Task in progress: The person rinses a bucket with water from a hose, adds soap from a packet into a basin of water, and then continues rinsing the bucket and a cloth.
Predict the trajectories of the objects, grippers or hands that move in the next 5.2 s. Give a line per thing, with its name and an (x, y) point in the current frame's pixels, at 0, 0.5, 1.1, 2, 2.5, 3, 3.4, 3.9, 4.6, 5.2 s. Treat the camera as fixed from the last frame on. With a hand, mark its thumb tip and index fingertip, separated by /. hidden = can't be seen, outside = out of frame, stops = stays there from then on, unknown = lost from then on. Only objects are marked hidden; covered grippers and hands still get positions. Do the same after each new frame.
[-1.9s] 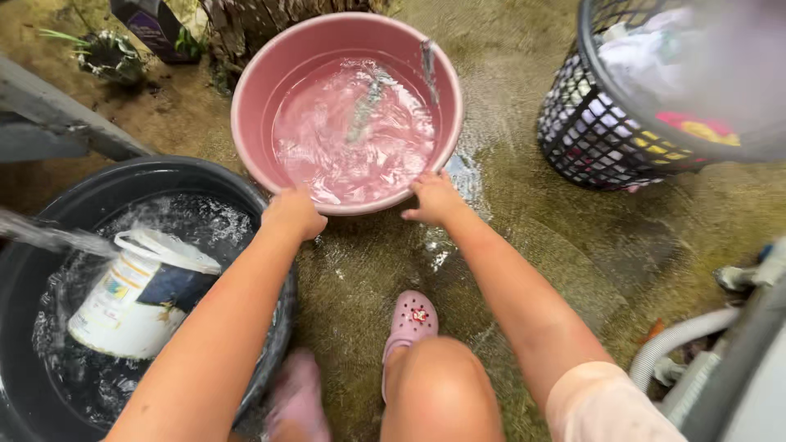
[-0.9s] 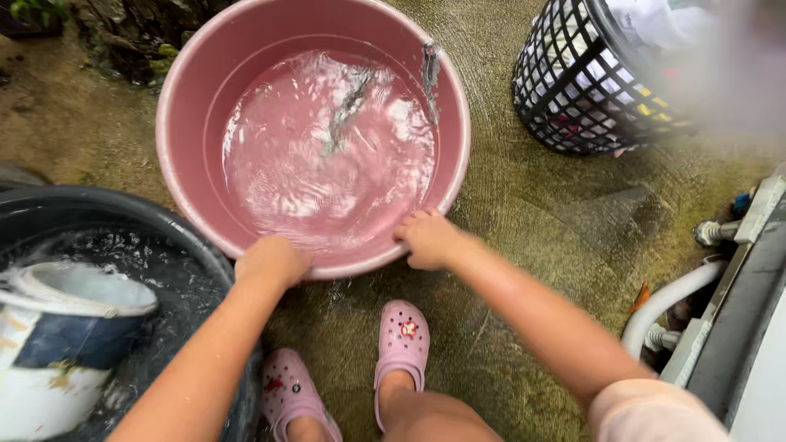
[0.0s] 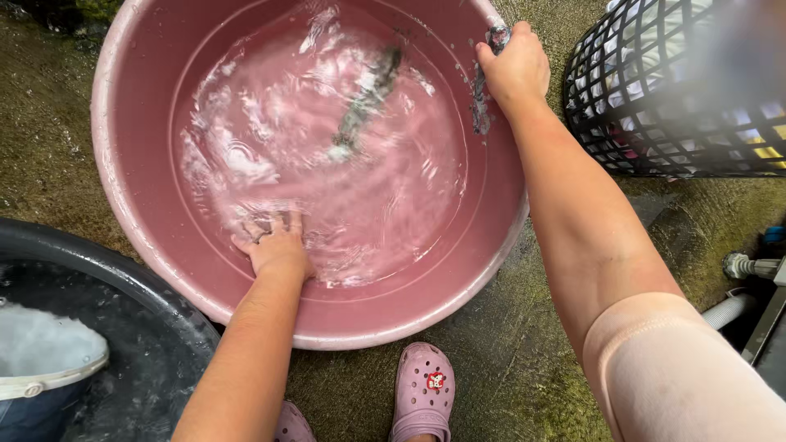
pink plastic basin: (312, 147) (308, 157) (348, 174) (310, 164) (317, 171) (317, 170) (317, 166) (320, 163) (320, 164) (316, 157)
left hand: (317, 272)/(295, 203) (306, 277)/(290, 228) (246, 264)/(234, 233) (401, 250)/(392, 200) (384, 241)/(394, 194) (402, 253)/(398, 197) (405, 256)/(397, 206) (400, 253)/(399, 192) (388, 243)/(399, 194) (405, 254)/(397, 193)
right hand: (481, 48)/(513, 40) (472, 51)/(507, 39) (324, 203)/(321, 171) (498, 111)/(506, 80) (496, 120)/(503, 94) (482, 77)/(510, 70) (488, 76)/(519, 67) (493, 96)/(519, 58) (486, 80)/(505, 78) (485, 84)/(498, 66)

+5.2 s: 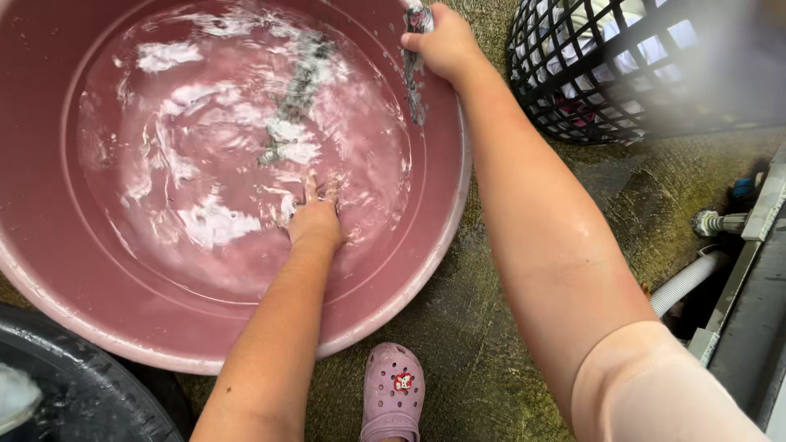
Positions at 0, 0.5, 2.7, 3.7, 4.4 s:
pink plastic basin: (228, 147) (234, 145) (232, 136) (188, 209) (188, 209)
white labeled bucket: (16, 400) (16, 400) hidden outside outside
right hand: (406, 36)/(418, 13) (420, 35)/(424, 27) (390, 46)/(420, 4) (39, 362)/(38, 330) outside

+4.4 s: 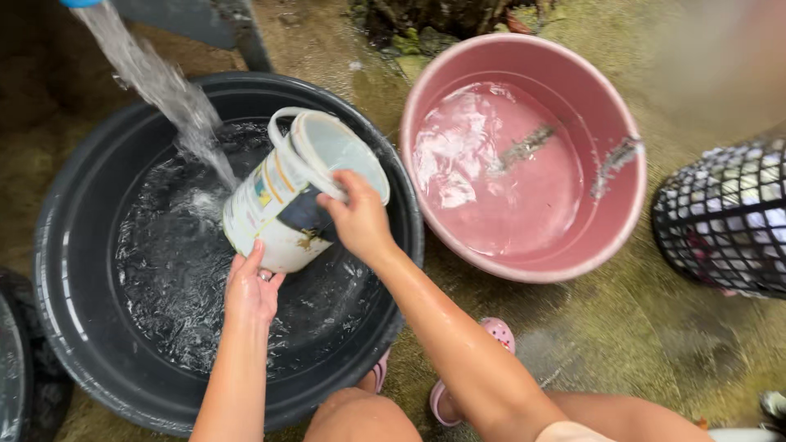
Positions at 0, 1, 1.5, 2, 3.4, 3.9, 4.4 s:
white labeled bucket: (302, 194) (392, 112) (214, 305) (262, 262) (435, 101) (261, 253) (278, 265)
left hand: (260, 241)/(259, 231) (362, 163)/(328, 117) (200, 348)/(178, 337) (248, 306)/(238, 296) (456, 129)/(412, 56) (256, 297)/(200, 291) (266, 306)/(236, 305)
right hand: (323, 201)/(334, 180) (460, 162)/(461, 144) (275, 293)/(275, 269) (314, 269)/(315, 250) (474, 172)/(451, 156) (324, 255)/(322, 246) (323, 265)/(324, 256)

